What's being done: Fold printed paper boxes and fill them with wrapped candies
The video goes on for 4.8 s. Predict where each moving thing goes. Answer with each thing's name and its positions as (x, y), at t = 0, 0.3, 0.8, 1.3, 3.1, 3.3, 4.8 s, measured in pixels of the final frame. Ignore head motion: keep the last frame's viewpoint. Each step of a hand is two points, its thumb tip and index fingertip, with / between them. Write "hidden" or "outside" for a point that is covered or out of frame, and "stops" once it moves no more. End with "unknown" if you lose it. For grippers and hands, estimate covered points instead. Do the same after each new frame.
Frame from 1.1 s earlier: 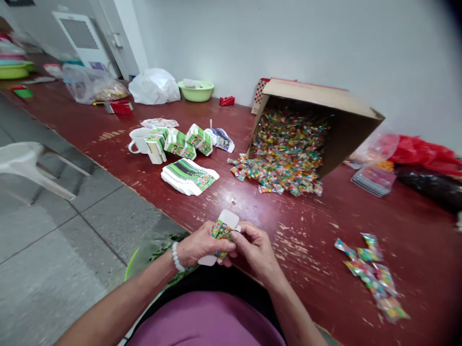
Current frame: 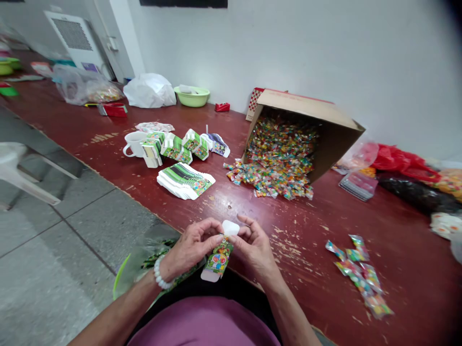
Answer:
green printed paper box: (220, 254) (221, 253) (220, 257) (215, 254) (195, 249) (196, 267) (210, 252)
left hand: (226, 238)/(225, 237) (225, 235)/(222, 234) (224, 240)/(218, 231) (219, 226)/(234, 233) (197, 249)/(188, 241) (198, 272)/(193, 257) (212, 228)/(221, 241)
right hand: (230, 235)/(239, 218) (231, 237)/(236, 234) (231, 237)/(234, 239) (228, 240)/(225, 240) (248, 218)/(251, 214) (248, 216)/(253, 215) (228, 244)/(226, 242)

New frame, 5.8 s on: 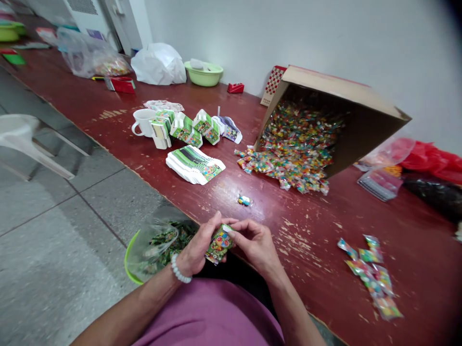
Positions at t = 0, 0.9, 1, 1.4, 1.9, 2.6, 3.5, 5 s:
green printed paper box: (219, 245) (210, 243) (202, 242) hidden hidden hidden hidden hidden
green printed paper box: hidden hidden hidden (202, 168) (202, 168) (208, 167) (224, 248) (238, 237)
left hand: (221, 214)/(238, 221) (212, 219)/(223, 224) (205, 220)/(215, 220) (172, 221)/(174, 210) (209, 179)/(202, 173) (209, 178)/(204, 167) (224, 246)/(239, 250) (235, 238)/(225, 212)
right hand: (228, 232)/(231, 232) (206, 255)/(212, 226) (199, 255)/(205, 224) (218, 230)/(222, 213) (220, 230)/(218, 221) (221, 230)/(218, 221) (237, 225)/(232, 223) (243, 228)/(248, 218)

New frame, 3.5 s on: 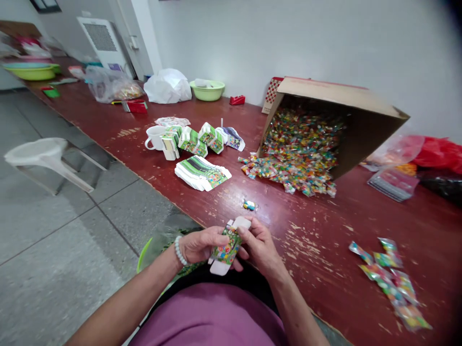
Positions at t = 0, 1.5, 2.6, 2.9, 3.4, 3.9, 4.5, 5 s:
green printed paper box: (227, 246) (240, 237) (233, 246) (233, 244) (230, 243) (229, 245) (189, 264) (211, 246)
wrapped colorful candy: (250, 206) (250, 206) (250, 206) (250, 206) (250, 206) (250, 206) (243, 215) (225, 234)
left hand: (229, 246)/(244, 251) (239, 239)/(229, 215) (235, 221)/(248, 235) (235, 220)/(248, 238) (232, 222)/(243, 243) (237, 239)/(239, 232) (192, 269)/(193, 259) (223, 254)/(224, 245)
right hand: (240, 227)/(236, 226) (246, 230)/(252, 221) (246, 233)/(242, 239) (241, 229)/(242, 232) (238, 229)/(239, 234) (248, 214)/(244, 214) (243, 216)/(242, 215) (228, 239)/(227, 218)

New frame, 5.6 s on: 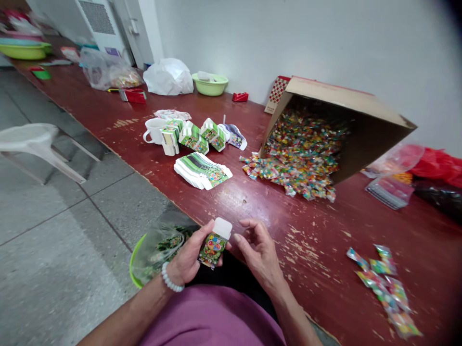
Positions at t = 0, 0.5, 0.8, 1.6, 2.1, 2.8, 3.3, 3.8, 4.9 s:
green printed paper box: (214, 246) (216, 247) (220, 249) (222, 250) (218, 252) (218, 248) (237, 253) (167, 252) hidden
clear plastic bag of green boxes: (163, 248) (163, 248) (163, 248) (163, 248) (163, 248) (171, 251) (179, 247) (160, 248) (164, 248)
left hand: (215, 222)/(227, 235) (220, 227)/(224, 230) (222, 226)/(228, 233) (229, 225)/(237, 226) (224, 225)/(233, 228) (169, 238)/(169, 235) (188, 252)/(186, 248) (115, 250)/(113, 249) (160, 199)/(161, 189)
right hand: (236, 236)/(237, 226) (230, 237)/(227, 238) (228, 236)/(233, 223) (234, 240)/(232, 240) (226, 248)/(224, 239) (209, 264)/(223, 231) (227, 267)/(244, 235) (156, 278)/(170, 235) (207, 283)/(198, 266)

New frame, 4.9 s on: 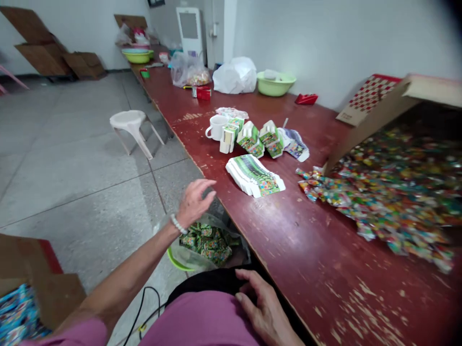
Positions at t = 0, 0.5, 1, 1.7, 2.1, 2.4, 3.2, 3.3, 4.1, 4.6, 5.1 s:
green printed paper box: (266, 181) (266, 181) (270, 186) (284, 289) (293, 301) (294, 301) (288, 275) (287, 275) (278, 288) stops
left hand: (214, 192)/(216, 182) (268, 191)/(261, 180) (268, 192)/(263, 190) (292, 328)/(311, 329) outside/(326, 339) outside (295, 279)/(290, 242) (292, 277)/(290, 245) (288, 257)/(303, 281) (293, 259)/(300, 303) (294, 260)/(296, 297)
right hand: (243, 295)/(236, 273) (252, 297)/(246, 272) (279, 278)/(276, 258) (303, 277)/(294, 245) (305, 304)/(301, 248) (320, 329)/(304, 261) (314, 276)/(308, 261) (317, 275)/(305, 261) (309, 286)/(301, 283) (310, 277)/(299, 273) (304, 273)/(298, 275)

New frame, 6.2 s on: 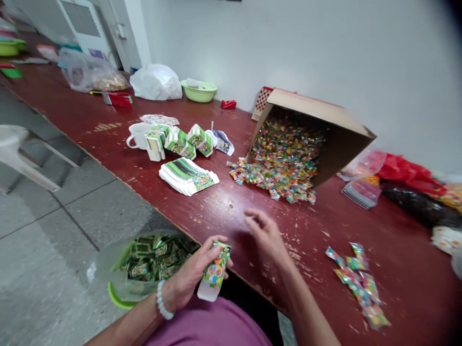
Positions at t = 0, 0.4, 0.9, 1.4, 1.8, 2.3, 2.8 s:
green printed paper box: (215, 269) (180, 290) (206, 253) (210, 268) (205, 267) (201, 272) (200, 282)
wrapped colorful candy: hidden (264, 196) (247, 226) (225, 246) hidden hidden hidden
left hand: (222, 247)/(228, 242) (180, 295)/(193, 268) (211, 259)/(216, 247) (215, 275)/(222, 258) (211, 248)/(220, 249) (206, 249)/(216, 248) (210, 249)/(220, 254)
right hand: (248, 217)/(245, 211) (264, 200)/(263, 194) (248, 226)/(249, 215) (227, 248)/(228, 231) (227, 251)/(221, 245) (216, 265)/(215, 259) (214, 272)/(212, 266)

